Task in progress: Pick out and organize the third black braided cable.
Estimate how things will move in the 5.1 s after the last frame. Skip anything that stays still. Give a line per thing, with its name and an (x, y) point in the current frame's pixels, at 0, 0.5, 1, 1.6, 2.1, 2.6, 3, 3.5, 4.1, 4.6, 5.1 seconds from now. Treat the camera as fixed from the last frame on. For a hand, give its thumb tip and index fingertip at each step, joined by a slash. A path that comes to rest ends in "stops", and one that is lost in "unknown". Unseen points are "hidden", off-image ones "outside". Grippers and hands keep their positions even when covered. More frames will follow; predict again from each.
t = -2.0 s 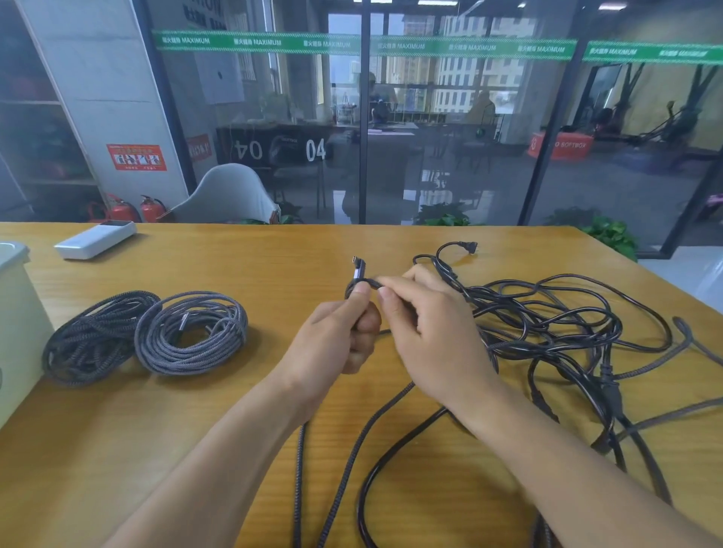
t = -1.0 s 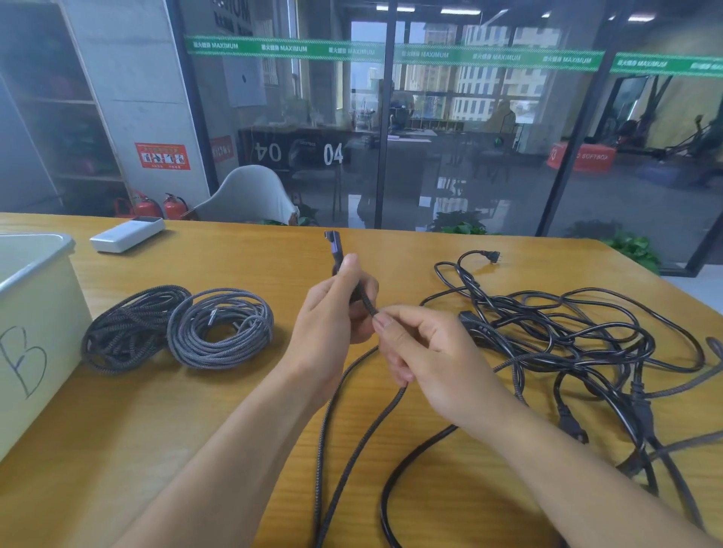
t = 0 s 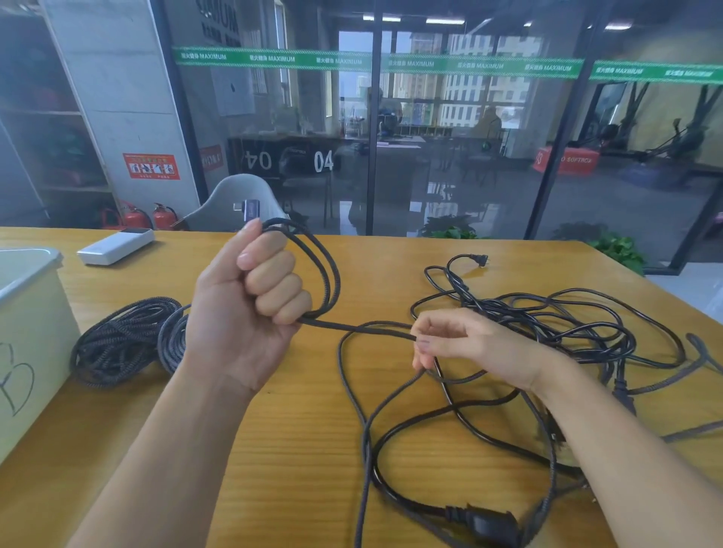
black braided cable: (303, 277) (362, 304) (386, 309) (386, 313) (314, 294) (344, 310) (351, 312) (362, 319) (360, 316) (312, 301) (306, 295)
tangled black power cords: (537, 356) (542, 360) (554, 351) stops
left hand: (265, 225)/(246, 269) (359, 271)/(329, 313) (403, 303)/(385, 345) (426, 304)/(409, 350) (314, 269)/(322, 289) (391, 312)/(389, 316) (397, 324)/(391, 326) (413, 333)/(407, 341) (366, 272)/(371, 334) (309, 256)/(346, 279) (294, 241)/(284, 275)
right hand: (414, 337)/(426, 357) (418, 277)/(449, 295) (433, 289)/(407, 297) (397, 293)/(406, 301) (371, 373)/(360, 371) (368, 338)/(365, 347) (371, 340)/(374, 362) (420, 284)/(395, 267) (388, 322)/(371, 309) (349, 358)/(330, 410) (376, 365)/(407, 389)

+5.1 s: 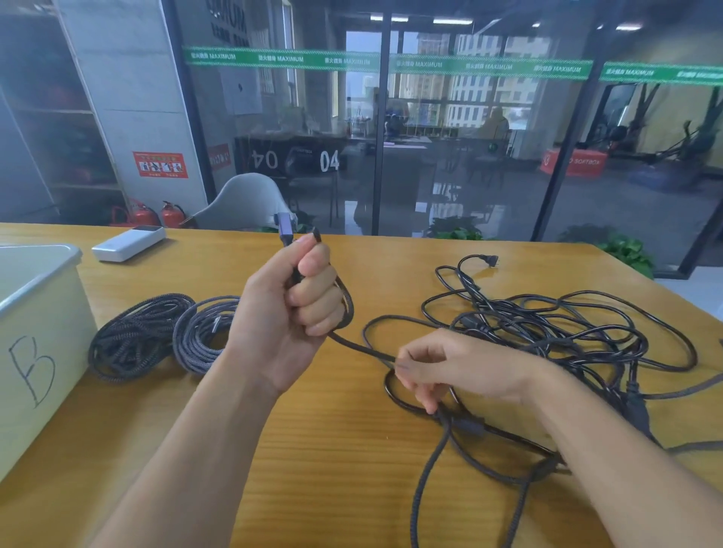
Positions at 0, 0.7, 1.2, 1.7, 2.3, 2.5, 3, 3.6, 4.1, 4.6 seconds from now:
black braided cable: (322, 294) (401, 331) (371, 312) (320, 295) (317, 290) (308, 281) (347, 288) (351, 299) (333, 291) (408, 324)
left hand: (311, 240)/(302, 274) (427, 327)/(411, 362) (408, 292)/(415, 328) (344, 278)/(349, 295) (347, 278)/(353, 290) (337, 269)/(346, 283) (364, 266)/(390, 304) (349, 255)/(353, 294) (316, 235)/(301, 279) (425, 315)/(411, 350)
right hand: (389, 363)/(418, 388) (427, 291)/(444, 319) (440, 311)/(423, 276) (409, 411)/(394, 382) (445, 305)/(453, 305) (422, 329)/(415, 333) (393, 323)/(377, 340) (385, 365)/(367, 388) (465, 337)/(472, 362) (454, 270)/(454, 308)

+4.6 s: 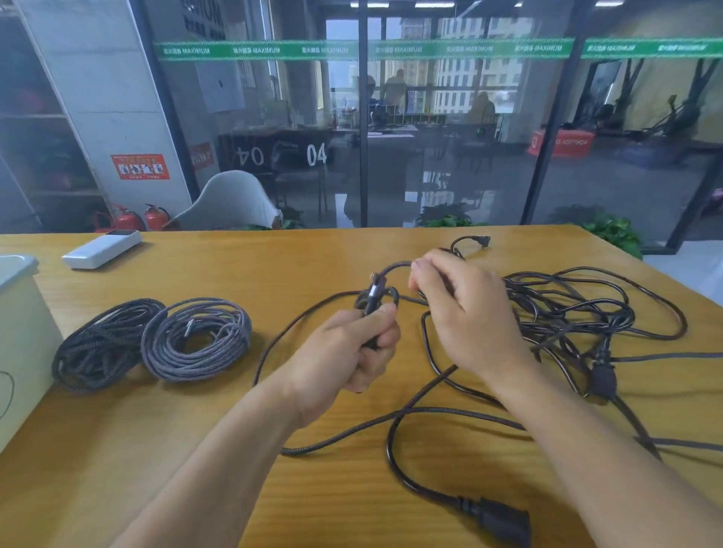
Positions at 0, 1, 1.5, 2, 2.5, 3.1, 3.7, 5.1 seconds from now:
black braided cable: (375, 316) (302, 296) (290, 281) (386, 320) (344, 298) (297, 295) (327, 298) (322, 304)
left hand: (392, 307)/(378, 344) (296, 250)/(313, 292) (262, 228)/(255, 276) (404, 311)/(391, 351) (362, 276)/(365, 329) (281, 245)/(301, 281) (313, 249)/(297, 304) (316, 254)/(336, 296)
right hand: (420, 259)/(422, 298) (338, 346)/(331, 372) (426, 315)/(443, 343) (422, 268)/(423, 281) (372, 315)/(354, 296) (336, 363)/(334, 391) (430, 308)/(461, 329) (347, 379)/(331, 396)

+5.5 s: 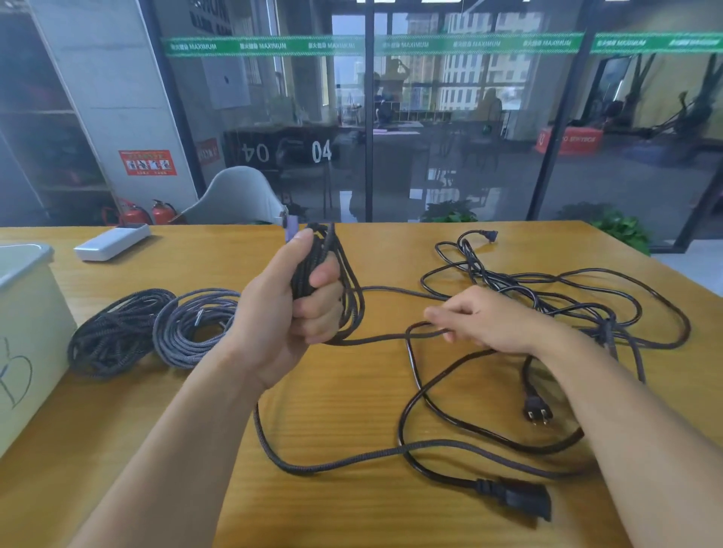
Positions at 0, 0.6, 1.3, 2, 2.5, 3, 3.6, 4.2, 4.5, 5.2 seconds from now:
black braided cable: (325, 282) (385, 312) (338, 289) (328, 292) (285, 265) (322, 279) (309, 273) (368, 300) (328, 284) (368, 296)
tangled black power cords: (542, 328) (536, 323) (500, 327) (500, 328) (512, 314) (517, 308) (512, 310) (520, 316) (516, 317) (506, 318)
left hand: (312, 235)/(316, 285) (398, 286)/(382, 341) (365, 271)/(354, 310) (320, 242)/(335, 278) (282, 225)/(282, 271) (359, 258)/(364, 300) (339, 273)/(341, 283) (397, 302)/(407, 293) (360, 284)/(353, 304) (408, 302)/(405, 297)
right hand: (423, 313)/(453, 344) (429, 256)/(460, 273) (398, 299)/(375, 263) (357, 356)/(388, 362) (431, 322)/(433, 308) (432, 295)/(436, 316) (419, 302)/(438, 316) (403, 305)/(412, 320) (412, 306)/(421, 319) (401, 312)/(403, 327)

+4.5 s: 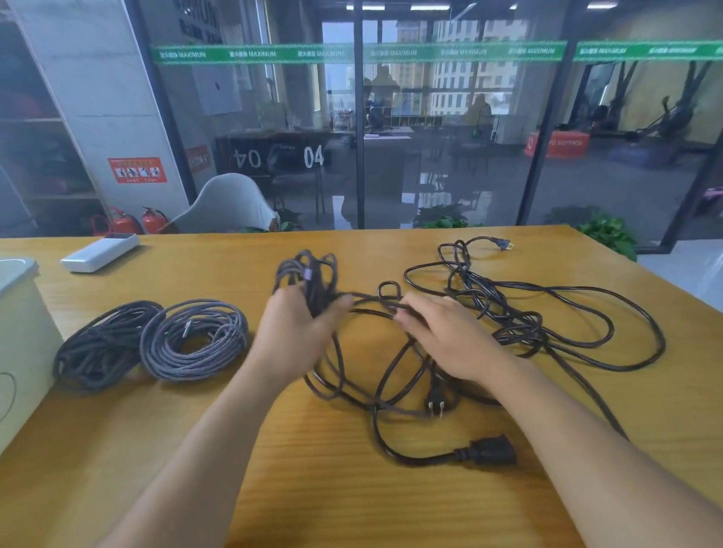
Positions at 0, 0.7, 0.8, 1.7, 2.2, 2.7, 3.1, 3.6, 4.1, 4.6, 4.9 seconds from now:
black braided cable: (314, 294) (353, 306) (351, 306) (342, 309) (245, 275) (339, 303) (310, 284) (296, 283) (343, 310) (268, 270) (322, 292)
tangled black power cords: (494, 325) (483, 327) (482, 329) (475, 333) (470, 333) (470, 336) (466, 339) (471, 339) (456, 345) (456, 342) (454, 339)
left hand: (346, 294)/(338, 314) (393, 312)/(390, 306) (391, 308)/(388, 323) (383, 314)/(368, 333) (282, 260)/(282, 280) (376, 303)/(372, 324) (348, 279)/(337, 315) (333, 277)/(327, 302) (376, 315)/(348, 339) (307, 258)/(307, 274) (360, 289)/(357, 303)
right hand: (398, 315)/(407, 326) (387, 320)/(389, 334) (381, 323)/(385, 339) (386, 311)/(379, 314) (405, 320)/(409, 325) (374, 325)/(370, 333) (372, 339)/(385, 350) (398, 308)/(399, 317) (377, 321)/(382, 328) (397, 314)/(397, 314) (393, 304)/(398, 312)

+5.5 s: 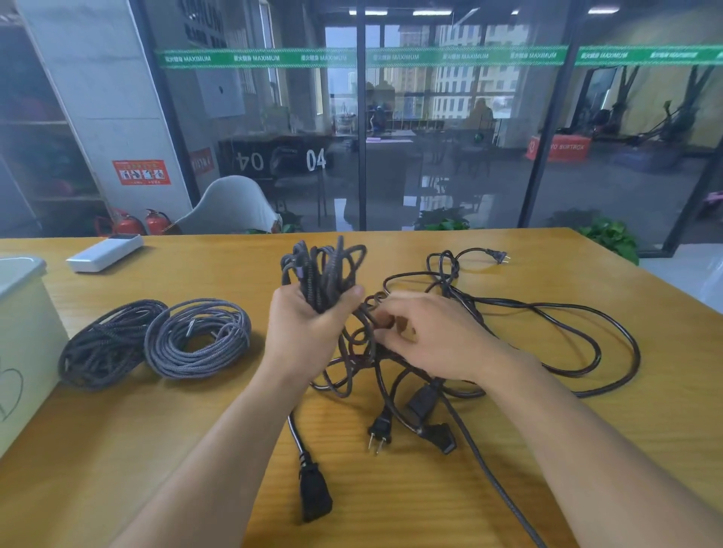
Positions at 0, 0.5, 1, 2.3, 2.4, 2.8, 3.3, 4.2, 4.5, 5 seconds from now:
black braided cable: (324, 289) (205, 248) (348, 298) (287, 266) (267, 259) (295, 267) (309, 211) (322, 250) (329, 242) (244, 122)
tangled black power cords: (446, 345) (450, 340) (445, 345) (432, 335) (426, 336) (427, 342) (433, 302) (452, 340) (468, 348) (464, 350)
left hand: (360, 286)/(352, 313) (240, 230)/(245, 243) (380, 308)/(377, 305) (331, 261)/(321, 275) (315, 250)/(308, 259) (340, 267)/(329, 278) (356, 218)/(333, 235) (364, 249)/(357, 258) (371, 237)/(352, 273) (282, 126)/(292, 122)
right hand: (372, 330)/(378, 333) (395, 316)/(398, 324) (387, 306)/(382, 308) (386, 343)/(384, 295) (385, 333)/(386, 295) (376, 315)/(357, 300) (400, 217)/(391, 219) (377, 246)/(368, 242) (370, 269)/(362, 264) (376, 318)/(376, 309)

